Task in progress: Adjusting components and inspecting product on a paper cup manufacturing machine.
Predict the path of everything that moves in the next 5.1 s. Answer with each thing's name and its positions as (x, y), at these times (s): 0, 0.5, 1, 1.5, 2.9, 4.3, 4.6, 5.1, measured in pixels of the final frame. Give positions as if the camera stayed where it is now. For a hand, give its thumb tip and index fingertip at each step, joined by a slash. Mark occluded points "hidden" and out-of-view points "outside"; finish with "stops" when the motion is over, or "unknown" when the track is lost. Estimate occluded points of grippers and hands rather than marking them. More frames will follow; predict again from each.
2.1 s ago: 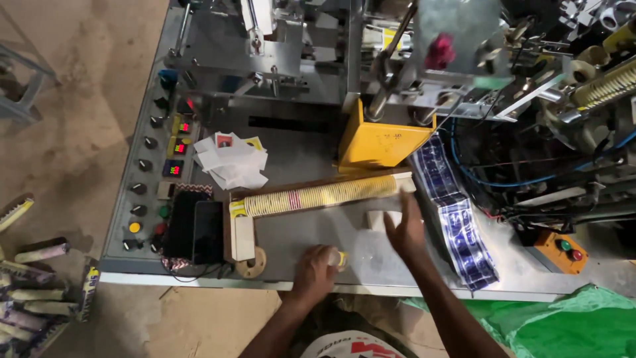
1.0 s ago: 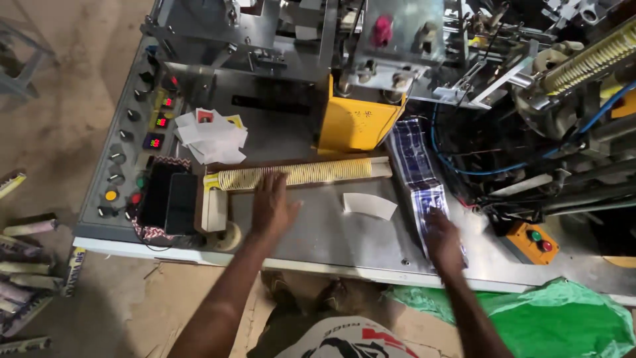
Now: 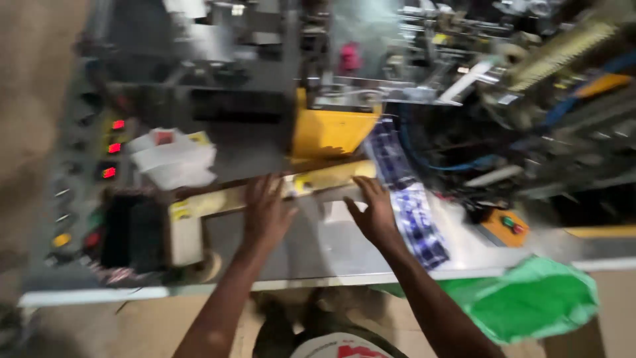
long yellow cup stack with red stripes: (229, 199) (232, 199) (232, 199) (232, 199) (232, 199) (232, 199) (234, 199) (266, 261)
purple printed plastic sleeve: (409, 199) (413, 203) (441, 206) (407, 209) outside (230, 270) (220, 256) (209, 280)
left hand: (294, 212)/(285, 181) (316, 285)/(305, 269) (377, 267)/(372, 255) (421, 248)/(418, 249) outside (202, 241)/(200, 241) (187, 207)/(179, 193) (198, 235)/(196, 201)
right hand: (346, 204)/(350, 178) (442, 230)/(446, 228) (466, 221)/(459, 220) (400, 186)/(399, 176) (286, 336)/(284, 336) (273, 248)/(268, 250) (282, 208)/(269, 180) (300, 296)/(283, 278)

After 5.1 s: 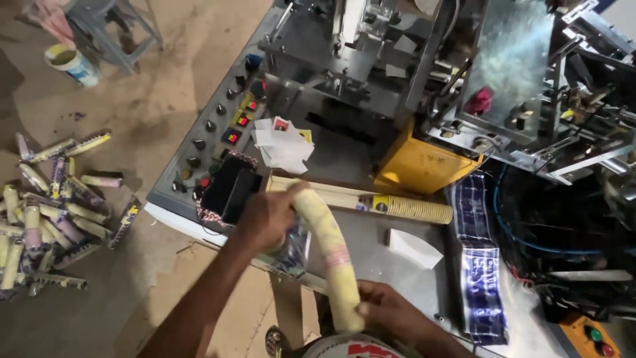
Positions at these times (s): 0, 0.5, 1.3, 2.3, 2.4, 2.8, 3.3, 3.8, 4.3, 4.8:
long yellow cup stack with red stripes: (334, 254) (349, 305) (315, 321) (332, 264) (340, 281) (353, 249) (315, 287) (260, 297) (222, 163) (294, 318)
purple printed plastic sleeve: (294, 244) (289, 272) (310, 241) (323, 254) (333, 271) (352, 250) (314, 282) (259, 285) (226, 177) (295, 312)
left hand: (291, 208)/(301, 180) (297, 237)/(312, 216) (310, 228)/(307, 222) (331, 276)/(335, 272) (341, 287)/(343, 282) (381, 342)/(384, 336) (301, 238)/(301, 233) (217, 225)/(221, 228) (222, 250)/(220, 269) (299, 276)/(305, 280)
right hand: (354, 296)/(341, 275) (349, 247)/(336, 244) (298, 262)/(307, 253) unknown

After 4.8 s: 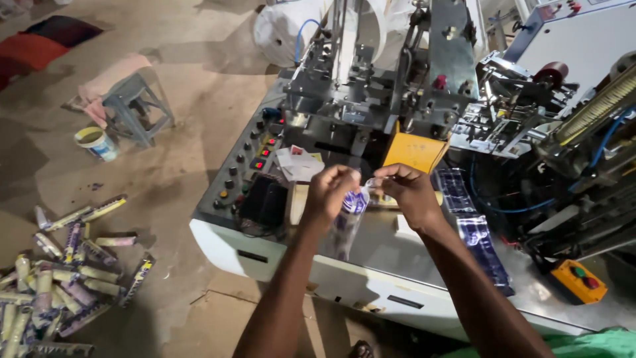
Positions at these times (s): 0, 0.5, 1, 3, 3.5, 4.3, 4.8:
long yellow cup stack with red stripes: (348, 224) (380, 229) (407, 235) hidden hidden hidden hidden
purple printed plastic sleeve: (349, 217) (400, 216) (407, 231) hidden hidden hidden hidden
short stack of yellow paper cups: (586, 124) (586, 124) (586, 124) (586, 124) (626, 92) (421, 164) (384, 203)
left hand: (352, 177)/(355, 185) (399, 199)/(399, 198) (401, 215)/(397, 216) unknown
right hand: (378, 186)/(373, 180) (409, 198)/(401, 189) (414, 212)/(416, 209) (470, 161)/(483, 146) (581, 108)/(628, 112) (409, 176)/(434, 162) (373, 204)/(382, 195)

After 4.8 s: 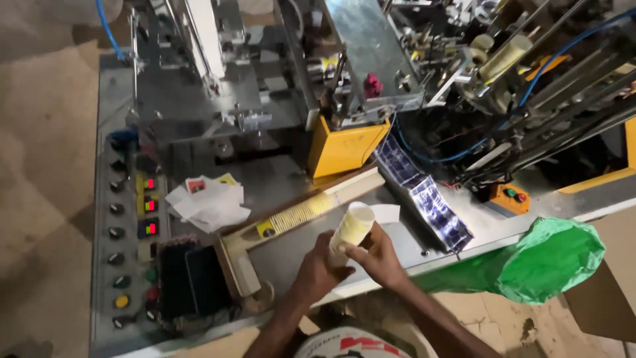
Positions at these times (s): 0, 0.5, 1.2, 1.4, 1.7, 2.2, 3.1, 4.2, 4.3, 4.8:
short stack of yellow paper cups: (350, 233) (352, 235) (364, 277) (364, 277) (363, 277) (357, 279) (340, 286) (305, 311) (302, 314) (296, 321)
left hand: (350, 269)/(335, 234) (356, 267)/(339, 231) (367, 282)/(368, 236) (365, 279)/(367, 236) (365, 275)/(366, 236) (358, 271)/(363, 239) (345, 276)/(345, 240) (312, 296)/(305, 262) (311, 297)/(307, 264) (305, 302)/(304, 276)
right hand: (343, 249)/(346, 227) (378, 213)/(375, 194) (395, 229)/(388, 233) (397, 241)/(390, 233) (391, 242)/(387, 233) (383, 244)/(382, 237) (371, 247)/(371, 239) (325, 236)/(323, 236) (332, 269)/(325, 269) (329, 279)/(329, 286)

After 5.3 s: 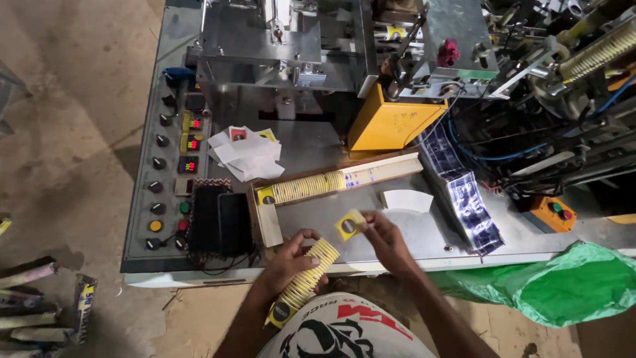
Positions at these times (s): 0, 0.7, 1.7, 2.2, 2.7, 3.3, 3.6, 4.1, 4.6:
short stack of yellow paper cups: (303, 281) (298, 285) (414, 269) (426, 269) (432, 272) (432, 267) (425, 271) (414, 289) (410, 249)
yellow paper cup: (350, 225) hidden (467, 266) (460, 264) (475, 246) (476, 247) (476, 247) (476, 248) hidden
yellow paper cup: hidden hidden hidden (435, 240) (460, 225) (463, 232) (465, 235) (468, 241) hidden
yellow paper cup: hidden hidden hidden hidden hidden (453, 247) (437, 248) (460, 233) hidden
left hand: (316, 263)/(321, 241) (298, 310)/(307, 281) (430, 265)/(420, 246) (445, 267)/(433, 239) (446, 280)/(437, 247) (448, 281)/(434, 238) (439, 284)/(425, 246) (411, 308)/(413, 274) (472, 276)/(481, 272)
right hand: (360, 230)/(353, 228) (345, 238)/(347, 216) (455, 276)/(434, 263) (446, 253)/(441, 259) (481, 224)/(458, 229) (471, 259)/(458, 264) (456, 259)/(447, 268) (469, 232)/(466, 237) (586, 276)/(572, 281)

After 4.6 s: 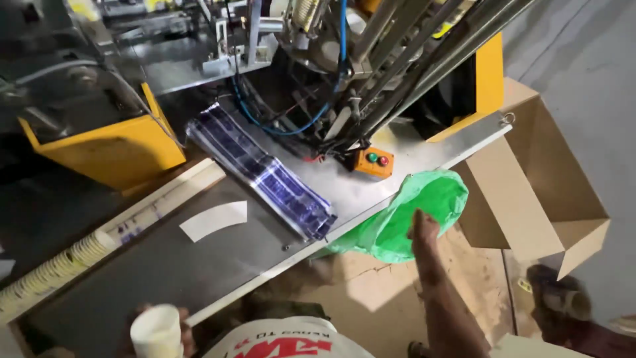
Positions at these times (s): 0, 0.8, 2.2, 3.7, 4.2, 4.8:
short stack of yellow paper cups: (55, 271) (55, 271) (55, 271) (21, 291) (5, 298) (5, 302)
short stack of yellow paper cups: (157, 333) (184, 327) (137, 222) (110, 229) (109, 230) (147, 209)
left hand: (250, 321)/(276, 296) (147, 317)/(188, 304) (15, 345)/(8, 333) (57, 291)/(18, 258) (69, 280)/(39, 257) (77, 279)/(49, 255)
right hand: (418, 206)/(412, 213) (193, 282)/(183, 275) (154, 206)/(154, 199) (100, 244)/(98, 214) (88, 258)/(84, 231) (101, 252)/(104, 231)

